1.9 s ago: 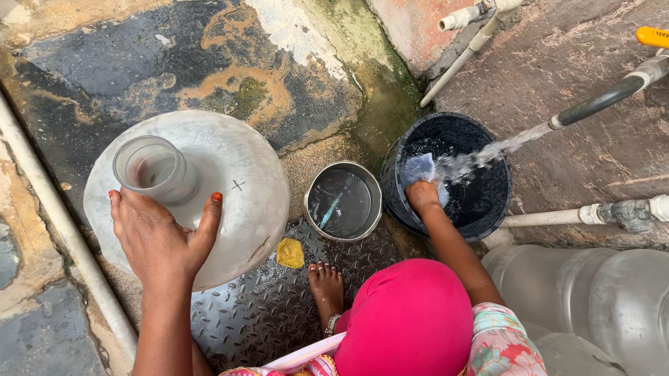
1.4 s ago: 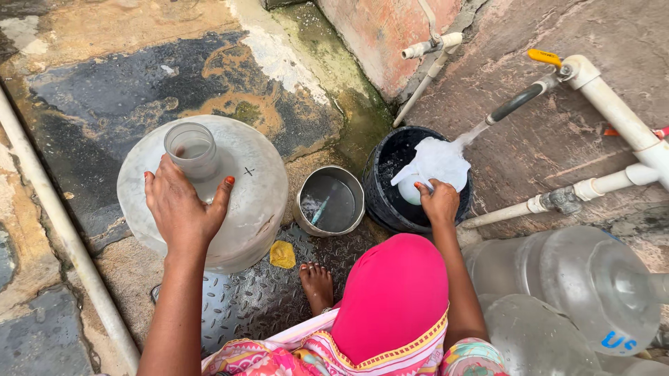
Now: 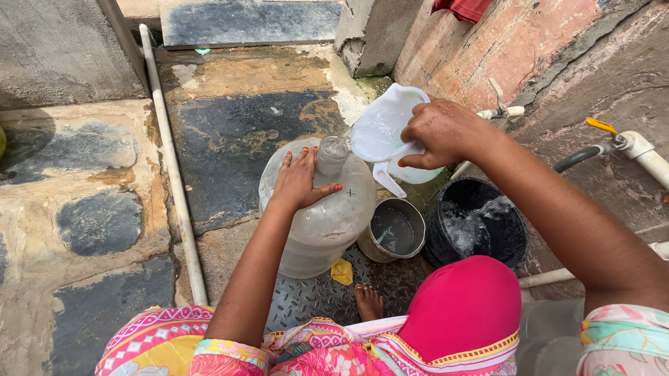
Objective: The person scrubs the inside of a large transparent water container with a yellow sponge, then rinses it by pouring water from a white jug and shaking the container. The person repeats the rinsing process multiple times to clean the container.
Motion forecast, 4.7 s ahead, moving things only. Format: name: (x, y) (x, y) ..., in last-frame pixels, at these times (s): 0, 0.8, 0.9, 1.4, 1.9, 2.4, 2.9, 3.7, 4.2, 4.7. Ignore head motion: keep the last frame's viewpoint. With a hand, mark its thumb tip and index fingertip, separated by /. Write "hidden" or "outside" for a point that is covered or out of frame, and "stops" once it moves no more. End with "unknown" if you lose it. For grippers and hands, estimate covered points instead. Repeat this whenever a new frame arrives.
large transparent water container: (317, 205) (317, 205) (317, 205) (317, 205) (317, 205) (317, 205) (317, 205) (308, 198) (276, 164) (274, 135)
white plastic jug: (395, 134) (391, 126) (389, 124) (407, 113) (455, 154) (467, 214) (463, 229) stops
yellow tap handle: (600, 125) (600, 125) (600, 125) (600, 125) (600, 125) (600, 125) (579, 110) (590, 108) stops
left hand: (341, 188)/(311, 146) (334, 191)/(309, 153) (324, 188)/(303, 153) (305, 166)/(285, 144) (304, 163)/(285, 141) (299, 162)/(280, 140) (297, 165)/(280, 143) (243, 225)/(246, 234) (208, 242)/(221, 234) (182, 231)/(193, 213)
right hand: (405, 165)/(418, 147) (391, 158)/(404, 131) (388, 157)/(403, 129) (381, 151)/(388, 129) (449, 175)/(464, 173) (477, 219)/(486, 216) (536, 114)/(589, 98) (308, 145)/(314, 142) (232, 39)/(252, 43) (293, 24)/(311, 18)

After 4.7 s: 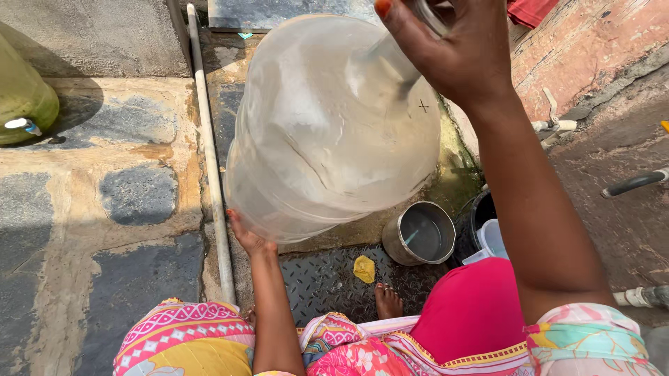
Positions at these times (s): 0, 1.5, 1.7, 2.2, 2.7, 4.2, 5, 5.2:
large transparent water container: (329, 131) (347, 148) (347, 147) (335, 165) (346, 138) (307, 195) (297, 153) (300, 169)
left hand: (236, 213)/(243, 197) (179, 122)/(208, 120) (191, 129)/(196, 132) (192, 128)/(203, 141) (270, 131)/(236, 122) (246, 148)/(214, 166) (149, 127)/(162, 139) (166, 142)/(146, 128)
right hand: (403, 29)/(418, 23) (491, 160)/(472, 167) (489, 159)/(473, 164) (473, 163)/(458, 171) (484, 154)/(471, 153) (425, 184)/(416, 200) (434, 172)/(420, 186) (427, 178)/(414, 191)

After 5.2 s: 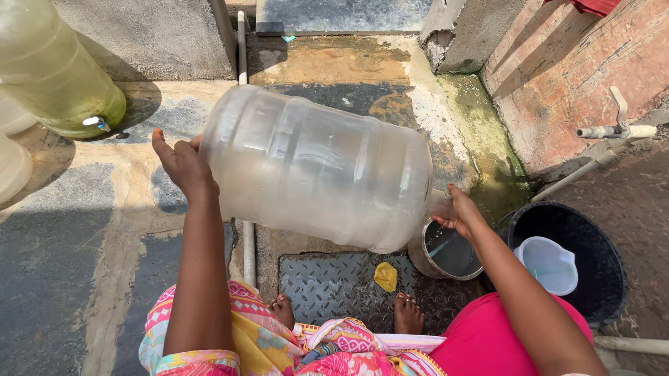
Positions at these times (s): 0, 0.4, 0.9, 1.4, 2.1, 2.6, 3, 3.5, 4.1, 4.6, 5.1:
large transparent water container: (317, 167) (333, 112) (323, 166) (323, 127) (364, 97) (488, 116) (398, 83) (375, 50) (422, 77) (440, 94) (455, 86)
left hand: (180, 138)/(163, 124) (165, 134)/(191, 119) (243, 138)/(218, 145) (259, 143)/(208, 98) (369, 75)/outside (462, 190)/(487, 25) (355, 232)/(332, 192) (376, 162)/(367, 149) (401, 168)/(392, 154) (422, 175)/(413, 161) (440, 173)/(431, 160)
right hand: (451, 182)/(437, 195) (516, 146)/(494, 139) (468, 165)/(457, 173) (435, 183)/(422, 175) (369, 181)/(357, 171) (385, 193)/(372, 180) (382, 188)/(369, 173) (373, 158)/(362, 146) (412, 160)/(403, 146) (432, 166)/(424, 153) (435, 176)/(426, 167)

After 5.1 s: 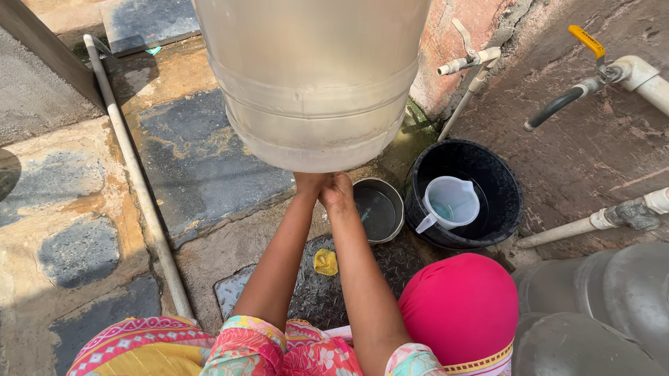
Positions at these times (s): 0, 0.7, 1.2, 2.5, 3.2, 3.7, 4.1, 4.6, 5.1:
large transparent water container: (314, 68) (327, 75) (355, 70) (415, 58) (241, 80) (242, 184) (243, 171) (246, 194) (246, 194)
white plastic jug: (452, 203) (452, 203) (452, 203) (452, 203) (452, 203) (441, 192) (443, 186) (435, 176) (399, 126)
left hand: (332, 155)/(322, 145) (352, 155)/(342, 143) (378, 166)/(370, 154) (366, 159)/(358, 149) (322, 88)/(340, 84) (234, 144)/(266, 132) (211, 143)/(250, 130) (210, 138)/(264, 135) (159, 162)/(205, 148)
right hand: (330, 159)/(321, 153) (361, 152)/(347, 144) (375, 165)/(366, 159) (381, 150)/(366, 137) (351, 156)/(363, 155) (416, 205)/(431, 204) (439, 197)/(441, 193) (419, 180)/(434, 178) (398, 134)/(418, 119)

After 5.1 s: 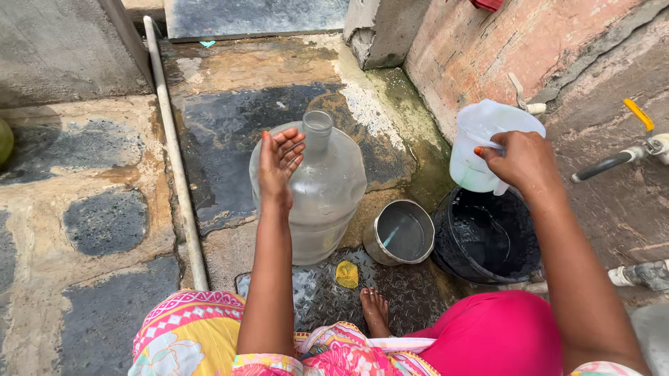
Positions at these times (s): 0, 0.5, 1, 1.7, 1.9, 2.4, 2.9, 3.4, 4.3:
large transparent water container: (309, 190) (309, 190) (309, 190) (309, 190) (309, 190) (309, 190) (317, 168) (307, 180) (284, 132)
white plastic jug: (493, 146) (364, 128) (353, 96) (376, 84) (379, 83) (374, 83) (495, 219) (488, 231) (488, 231)
left hand: (269, 132)/(299, 128) (319, 162)/(284, 134) (312, 160)/(284, 138) (305, 158)/(285, 138) (327, 161)/(291, 130) (275, 154)/(254, 141) (254, 159)/(259, 154) (228, 194)/(229, 195) (221, 213)/(235, 203)
right hand: (478, 153)/(496, 143) (384, 136)/(394, 109) (376, 125)/(386, 105) (373, 124)/(376, 119) (376, 124)/(378, 120) (374, 121)/(387, 120) (455, 213)/(483, 219) (292, 141)/(316, 121) (256, 103)/(280, 33)

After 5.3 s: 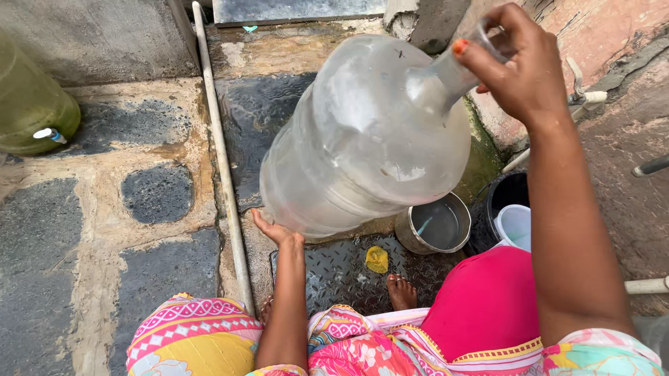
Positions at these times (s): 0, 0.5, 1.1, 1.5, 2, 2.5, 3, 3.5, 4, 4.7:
large transparent water container: (364, 141) (325, 147) (323, 87) (318, 178) (322, 82) (308, 199) (319, 98) (304, 174) (314, 131) (306, 77)
left hand: (252, 211)/(272, 194) (254, 113)/(206, 112) (212, 130)/(183, 90) (252, 140)/(217, 150) (197, 135)/(187, 101) (241, 156)/(203, 169) (225, 158)/(181, 110) (222, 147)/(196, 160) (223, 145)/(200, 128) (117, 175)/(143, 126)
right hand: (467, 55)/(481, 35) (458, 159)/(446, 177) (476, 132)/(455, 126) (441, 169)/(432, 183) (479, 126)/(458, 117) (424, 167)/(413, 191) (467, 130)/(445, 127) (430, 161)/(421, 177) (454, 134)/(437, 143) (499, 118)/(487, 107)

